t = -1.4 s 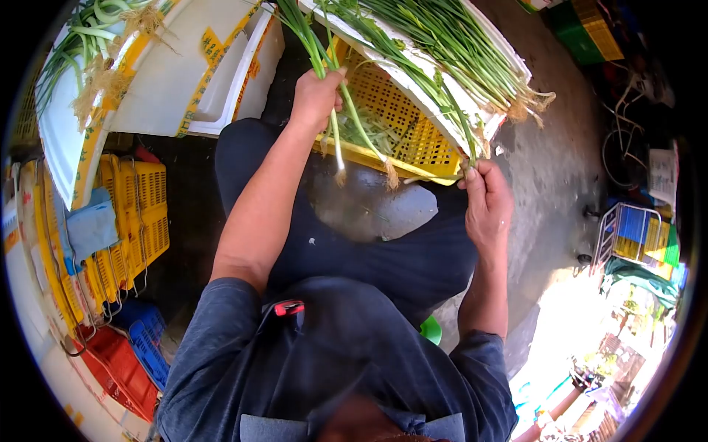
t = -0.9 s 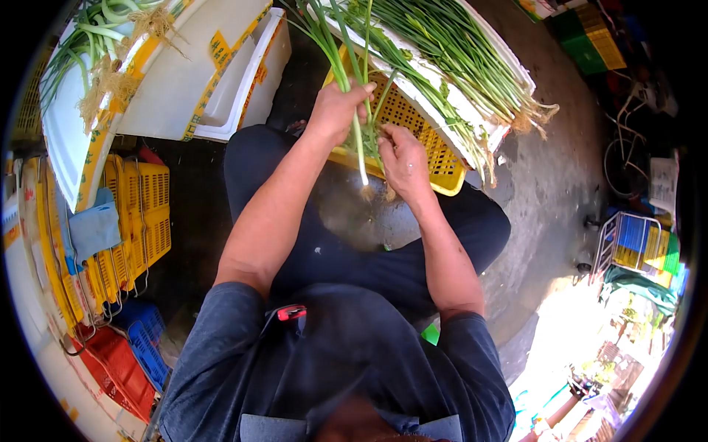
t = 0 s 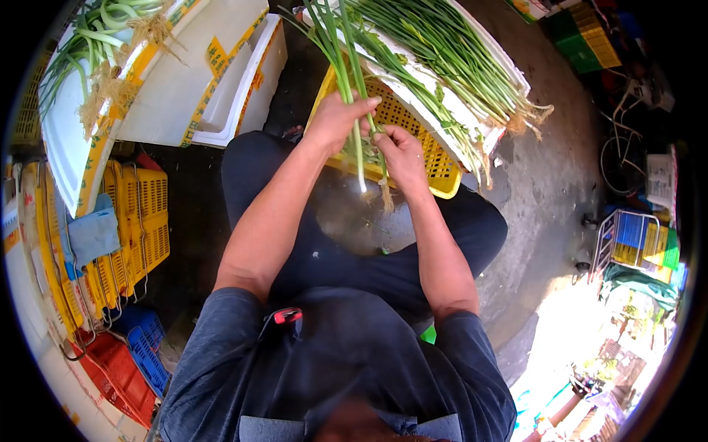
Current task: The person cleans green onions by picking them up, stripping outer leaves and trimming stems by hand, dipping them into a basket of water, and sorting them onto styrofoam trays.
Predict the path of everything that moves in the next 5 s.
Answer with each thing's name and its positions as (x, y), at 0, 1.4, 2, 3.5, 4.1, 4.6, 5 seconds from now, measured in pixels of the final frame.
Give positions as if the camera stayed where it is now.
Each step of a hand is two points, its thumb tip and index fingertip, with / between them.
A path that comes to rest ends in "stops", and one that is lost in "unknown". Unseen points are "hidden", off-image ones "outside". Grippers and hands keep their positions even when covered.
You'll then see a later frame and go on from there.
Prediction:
small bunch of green onions with roots: (353, 99) (350, 91) (368, 90) (379, 67) hidden outside outside
left hand: (377, 100)/(366, 105) (366, 94)/(373, 92) (389, 115)/(384, 118) (407, 65)/(402, 87) (366, 93)/(364, 92) (361, 97)/(358, 94) (352, 92)/(349, 93)
right hand: (376, 136)/(372, 133) (459, 159)/(451, 159) (452, 91)/(447, 69) (387, 161)/(380, 152) unknown

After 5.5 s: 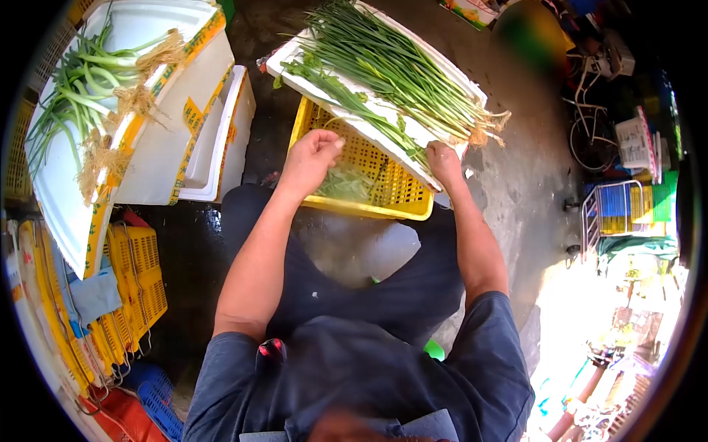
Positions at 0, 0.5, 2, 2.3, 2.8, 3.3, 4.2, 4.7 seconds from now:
thin green stalk with sparse leaves: hidden (391, 123) (332, 122) (329, 127) (311, 128) (296, 121) (304, 120) (335, 138)
bent green onion outer leaf: hidden hidden (356, 118) (385, 128) (448, 176) (491, 184) hidden hidden
left hand: (340, 141)/(338, 141) (338, 145)/(337, 144) (341, 132)/(335, 145) (333, 124)/(331, 135) (301, 112)/(302, 119) (286, 107)/(286, 115) (300, 107)/(297, 117) (343, 136)/(337, 147)
right hand: (427, 150)/(428, 148) (435, 149)/(438, 144) (357, 144)/(353, 147) (371, 148)/(368, 149) (440, 185)/(436, 186) (481, 189)/(480, 180) (343, 165)/(342, 163) (343, 168)/(341, 176)

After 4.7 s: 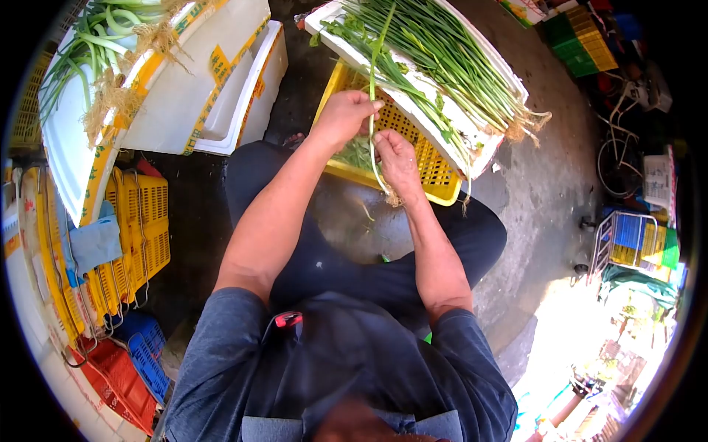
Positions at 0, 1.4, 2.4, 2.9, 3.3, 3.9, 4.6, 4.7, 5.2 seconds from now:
thin green stalk with sparse leaves: (372, 104) (349, 87) (359, 128) hidden hidden hidden hidden hidden hidden
limp pale thin stalk: hidden hidden hidden hidden (440, 129) (388, 154) (365, 109) (367, 119) hidden
thick green onion with white base: hidden hidden hidden hidden hidden hidden (413, 92) (418, 97) (399, 99)
left hand: (381, 103)/(373, 114) (358, 86)/(354, 89) (378, 146)/(373, 151) (370, 97)/(368, 99) (380, 102)/(380, 106) (399, 134)/(396, 140) (370, 97)/(371, 102) (372, 112)/(372, 116) (405, 116)/(405, 115)
right hand: (375, 136)/(372, 145) (407, 157)/(411, 145) (419, 154)/(422, 146) (467, 156)/(469, 155) (471, 153)/(471, 152) (387, 185)/(382, 187) (458, 130)/(460, 127) (468, 125)/(470, 126) (418, 142)/(414, 143)

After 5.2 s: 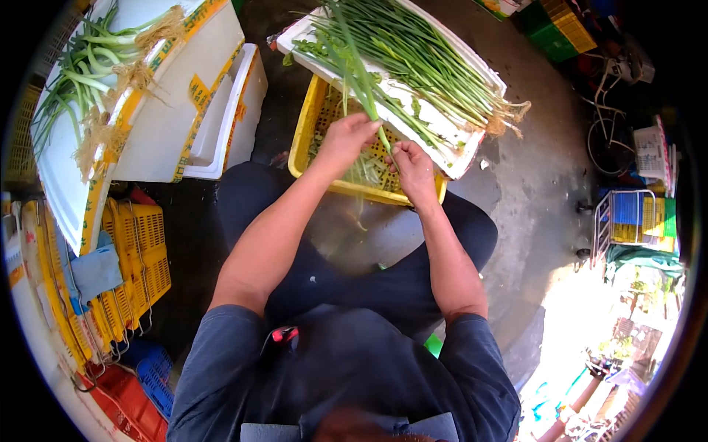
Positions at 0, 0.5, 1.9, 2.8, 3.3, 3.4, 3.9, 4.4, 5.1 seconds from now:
thick green onion with white base: (371, 108) (310, 89) (327, 92) (332, 103) (336, 108) stops
left hand: (377, 125)/(379, 124) (317, 84)/(318, 88) (342, 91)/(334, 102) (354, 105)/(342, 118) (355, 106)/(344, 119) (353, 107)/(343, 120) (349, 105)/(340, 121) (344, 103)/(336, 119) (349, 106)/(342, 117)
right hand: (395, 148)/(391, 150) (358, 149)/(365, 140) (391, 145)/(387, 138) (362, 135)/(367, 136) (360, 138)/(368, 132) (358, 138)/(365, 132) (372, 151)/(378, 149) (413, 144)/(415, 146) (359, 145)/(363, 139)

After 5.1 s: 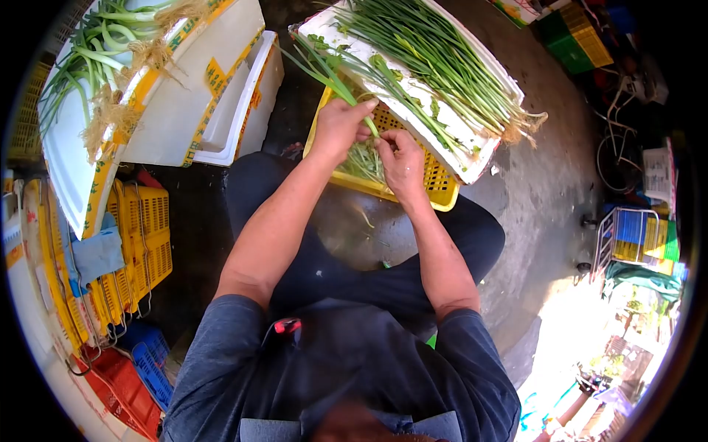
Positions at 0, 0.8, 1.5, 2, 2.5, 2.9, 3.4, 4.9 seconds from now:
thick green onion with white base: (356, 105) (363, 111) (363, 107) (364, 106) (356, 109) (357, 98) (381, 108) (350, 102)
green onion with short leaves: hidden hidden hidden hidden hidden (412, 102) (412, 102) (385, 107)
left hand: (372, 102)/(364, 113) (368, 105)/(371, 110) (375, 106)/(368, 116) (379, 109)/(367, 120) (361, 99)/(358, 109) (372, 104)/(374, 105) (391, 130)/(391, 127) (366, 98)/(368, 96)
right hand: (379, 142)/(383, 137) (414, 142)/(415, 146) (390, 143)/(393, 139) (386, 147)/(389, 147) (427, 160)/(427, 163) (420, 161)/(420, 157) (420, 157)/(421, 160) (413, 148)/(413, 151)

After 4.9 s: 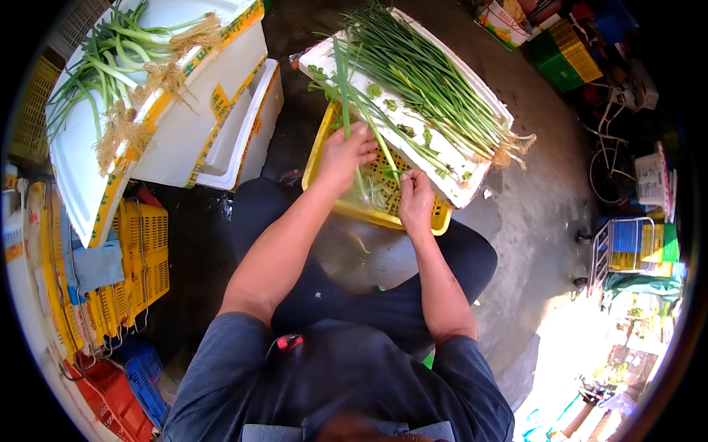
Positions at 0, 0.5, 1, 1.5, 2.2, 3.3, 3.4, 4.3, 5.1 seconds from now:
thick green onion with white base: (347, 133) (340, 123) (360, 131) (366, 137) (349, 135) (361, 136) (362, 137) (365, 144) (356, 142)
green onion with short leaves: (379, 138) (358, 138) (373, 137) (382, 139) (372, 157) (378, 166) (378, 165) (379, 168) (377, 175)
left hand: (362, 128)/(364, 127) (355, 123)/(360, 121) (378, 137)/(379, 139) (386, 144)/(384, 150) (367, 126)/(366, 130) (376, 140)/(381, 144) (378, 140)/(381, 144) (383, 147)/(382, 150) (371, 141)/(372, 143)
right hand: (406, 176)/(406, 178) (405, 182)/(404, 184) (395, 152)/(396, 144) (402, 125)/(402, 133) (377, 182)/(375, 174) (383, 176)/(376, 177) (384, 172)/(380, 169) (383, 164)/(386, 163) (403, 176)/(403, 178)

